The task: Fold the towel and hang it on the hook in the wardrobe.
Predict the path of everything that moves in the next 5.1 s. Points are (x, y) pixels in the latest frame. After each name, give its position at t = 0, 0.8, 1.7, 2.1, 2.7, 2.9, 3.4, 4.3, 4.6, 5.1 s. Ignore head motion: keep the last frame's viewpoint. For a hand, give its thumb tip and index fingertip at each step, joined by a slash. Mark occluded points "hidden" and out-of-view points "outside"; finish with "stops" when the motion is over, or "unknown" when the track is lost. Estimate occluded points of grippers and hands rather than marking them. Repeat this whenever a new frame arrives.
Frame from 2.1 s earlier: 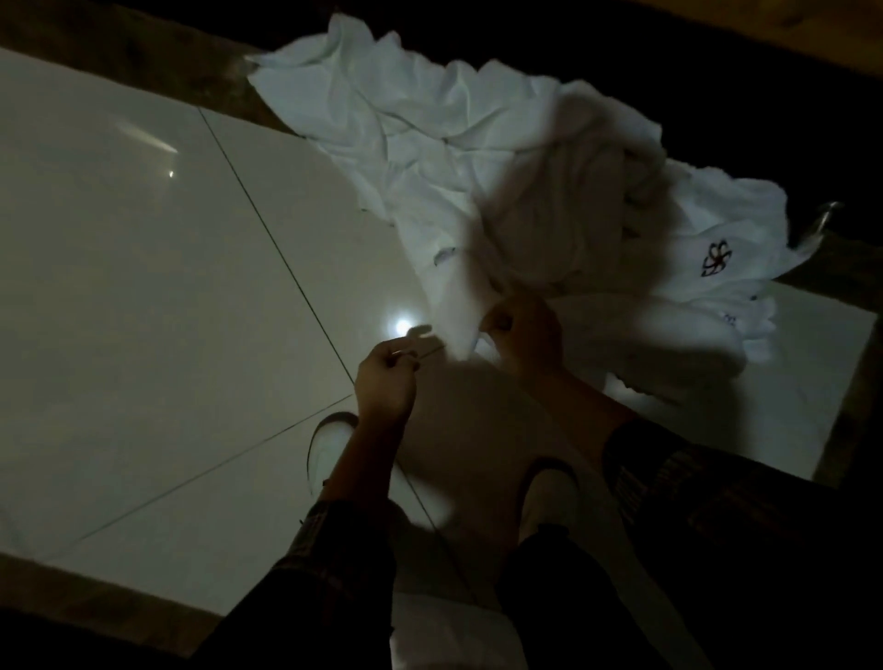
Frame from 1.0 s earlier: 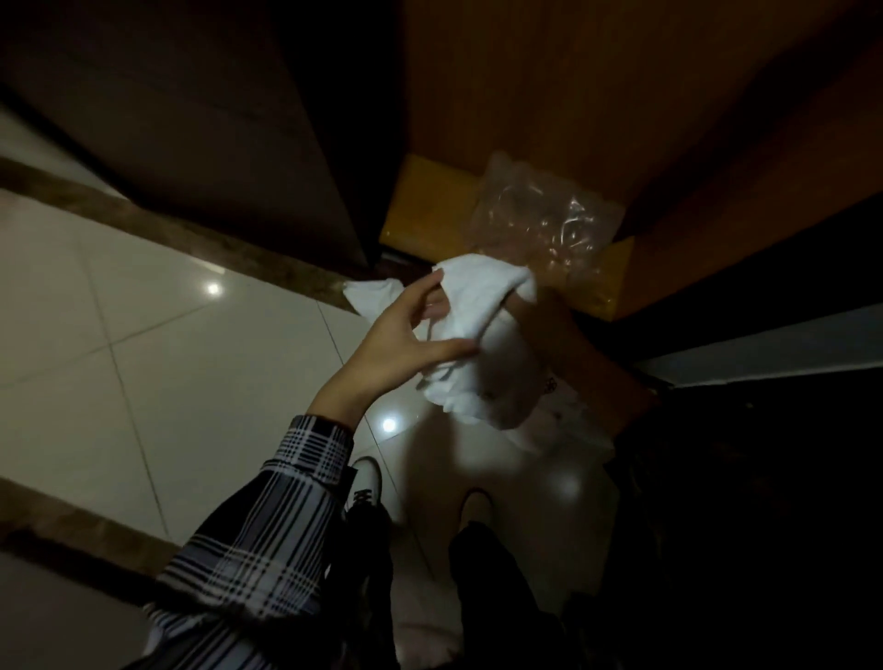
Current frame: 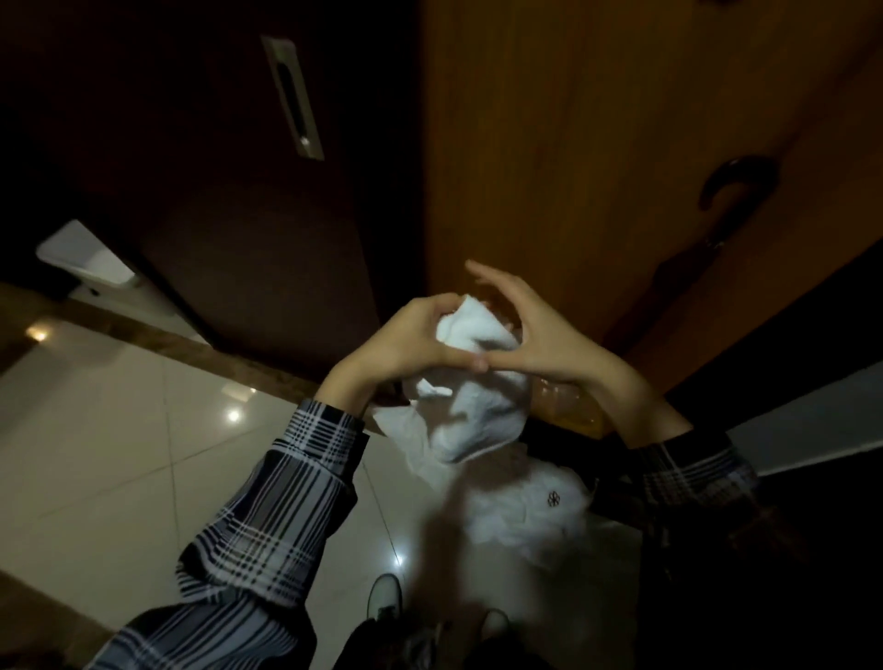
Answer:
small white towel with small flower logo: (473, 384) (480, 300) (468, 278) (501, 273) (508, 283) (501, 283) (497, 250) (476, 290) (455, 292) (491, 308)
left hand: (493, 369)/(480, 330) (370, 225)/(392, 230) (489, 123)/(510, 122) outside/(545, 113) (561, 129)/(586, 105) (558, 91)/(603, 105) (486, 42)/(504, 118) (464, 135)/(483, 167) (476, 145)/(497, 177) (500, 136)/(548, 180)
right hand: (466, 360)/(462, 273) (533, 247)/(565, 231) (484, 194)/(482, 165) (501, 113)/(516, 135) (526, 107)/(539, 138) (553, 106)/(559, 132) (596, 167)/(652, 187) (618, 265)/(530, 225) (543, 215)/(521, 241) (489, 179)/(529, 165)

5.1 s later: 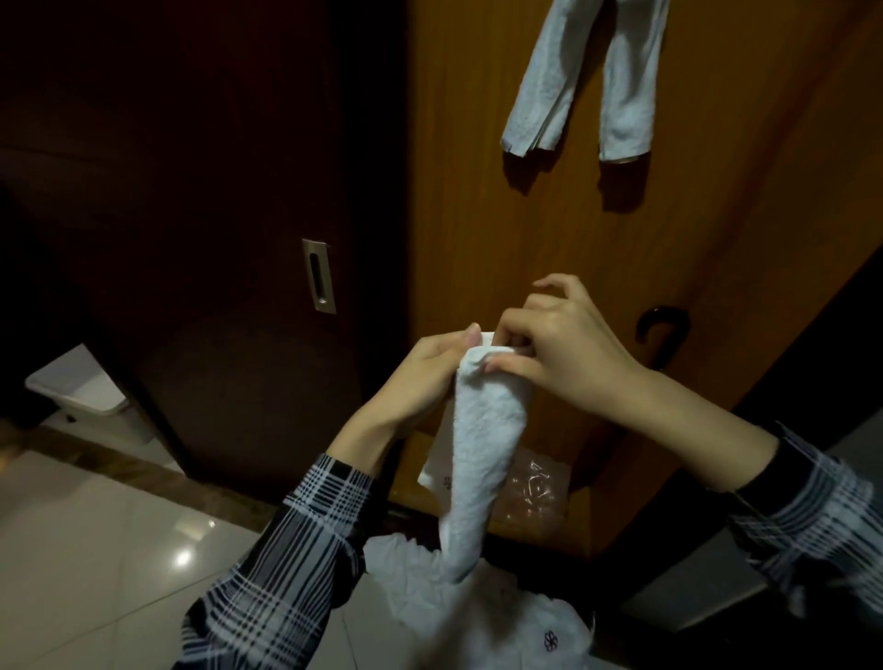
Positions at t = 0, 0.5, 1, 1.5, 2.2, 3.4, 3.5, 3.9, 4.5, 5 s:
small white towel with small flower logo: (479, 442) (476, 439) (481, 424) (464, 393) (411, 396) (443, 281) (466, 262) (541, 121) outside outside
left hand: (478, 330)/(510, 356) (498, 389)/(497, 355) (518, 413)/(509, 396) (448, 311)/(456, 322) (359, 331)/(360, 339) (374, 304)/(375, 253) (411, 303)/(420, 219) (500, 134)/(525, 124) outside outside
right hand: (473, 359)/(498, 346) (482, 352)/(494, 315) (501, 304)/(502, 303) (477, 396)/(457, 409) (497, 455)/(495, 438) (508, 303)/(518, 311) (518, 281)/(525, 289) (592, 151)/(590, 135) outside outside

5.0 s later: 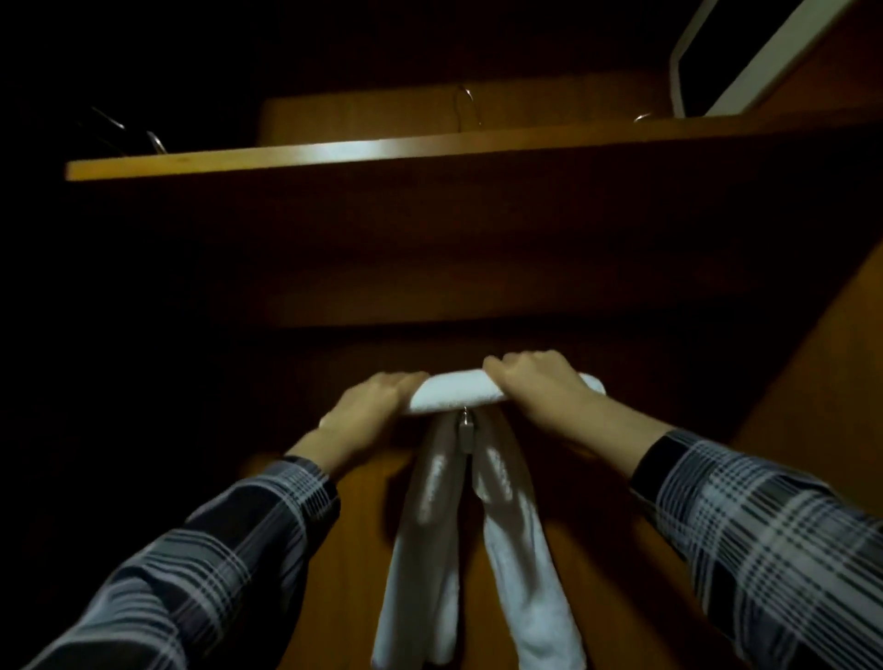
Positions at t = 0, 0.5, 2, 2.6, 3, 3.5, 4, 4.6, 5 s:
small white towel with small flower logo: (458, 390) (461, 403) (454, 430) (468, 466) (468, 466) hidden hidden hidden hidden
left hand: (413, 407)/(433, 368) (418, 425)/(442, 381) (461, 506)/(452, 442) outside unknown
right hand: (512, 376)/(488, 355) (519, 428)/(502, 396) (473, 490)/(477, 482) outside outside unknown

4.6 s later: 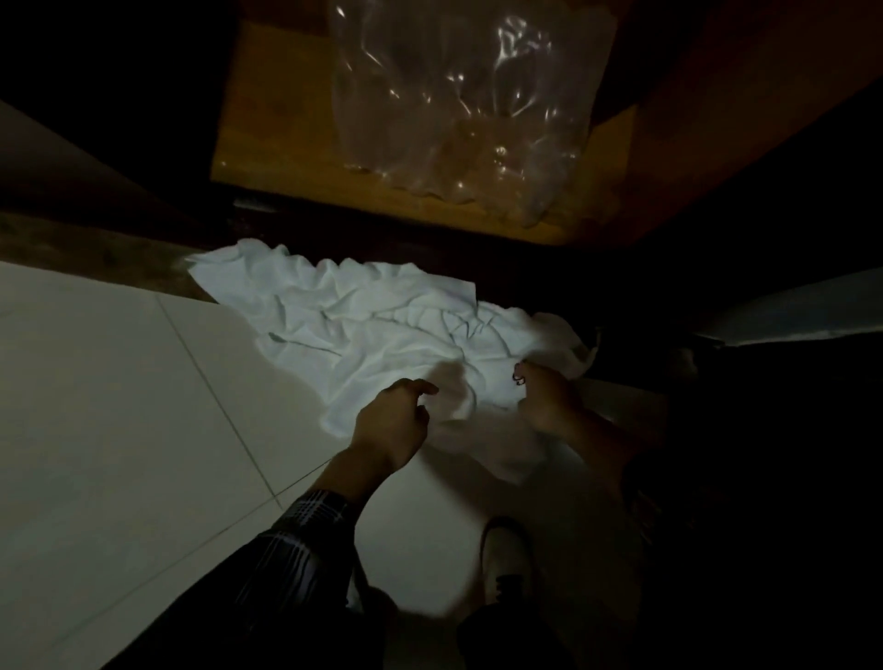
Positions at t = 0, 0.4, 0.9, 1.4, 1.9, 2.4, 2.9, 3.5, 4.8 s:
long white towel with large red logo: (513, 387) (513, 387) (505, 395) (469, 404) outside hidden hidden hidden hidden
left hand: (419, 399)/(436, 382) (437, 390)/(451, 376) (483, 405)/(462, 360) (434, 412)/(412, 388) (157, 606)/(202, 548) unknown
right hand: (518, 396)/(515, 365) (496, 386)/(511, 357) (478, 372)/(477, 375) (471, 405)/(485, 377) (170, 547)/(250, 463) unknown

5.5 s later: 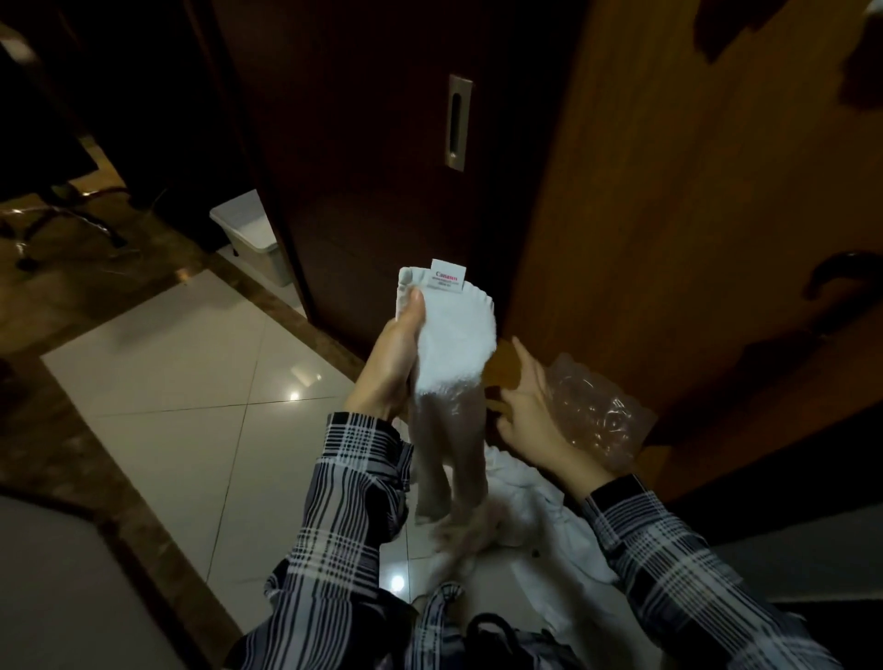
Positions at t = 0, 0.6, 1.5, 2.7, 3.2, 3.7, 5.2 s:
long white towel with large red logo: (448, 394) (419, 419) (413, 312) outside (541, 196) (509, 335) (455, 365)
left hand: (419, 290)/(456, 298) (383, 300)/(417, 307) (380, 110)/(399, 103) outside outside (461, 183)/(530, 164) (391, 239)/(451, 260)
right hand: (500, 411)/(489, 399) (446, 403)/(452, 410) (508, 152)/(504, 129) outside outside (489, 209)/(518, 215) (524, 328)/(532, 346)

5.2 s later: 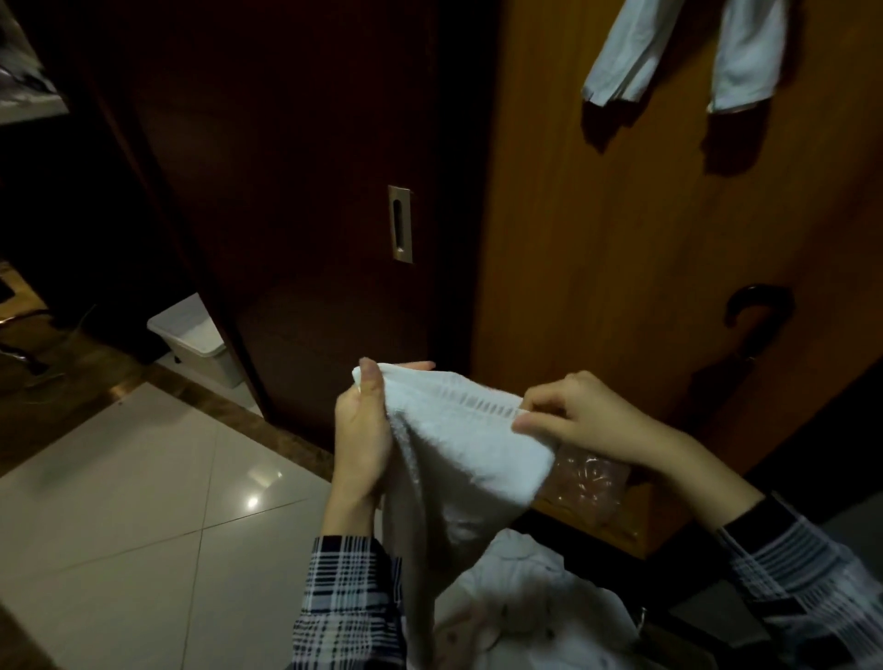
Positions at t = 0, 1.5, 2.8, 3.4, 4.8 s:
long white towel with large red logo: (448, 470) (447, 497) (495, 471) (473, 464) (515, 432)
left hand: (368, 359)/(427, 366) (403, 382)/(427, 387) (486, 370)/(490, 367) (456, 383)/(468, 384) (515, 494)/(524, 439)
right hand: (506, 418)/(517, 433) (540, 505)/(505, 500) (478, 379)/(490, 362) (504, 403)/(516, 386) (518, 275)/(502, 278)

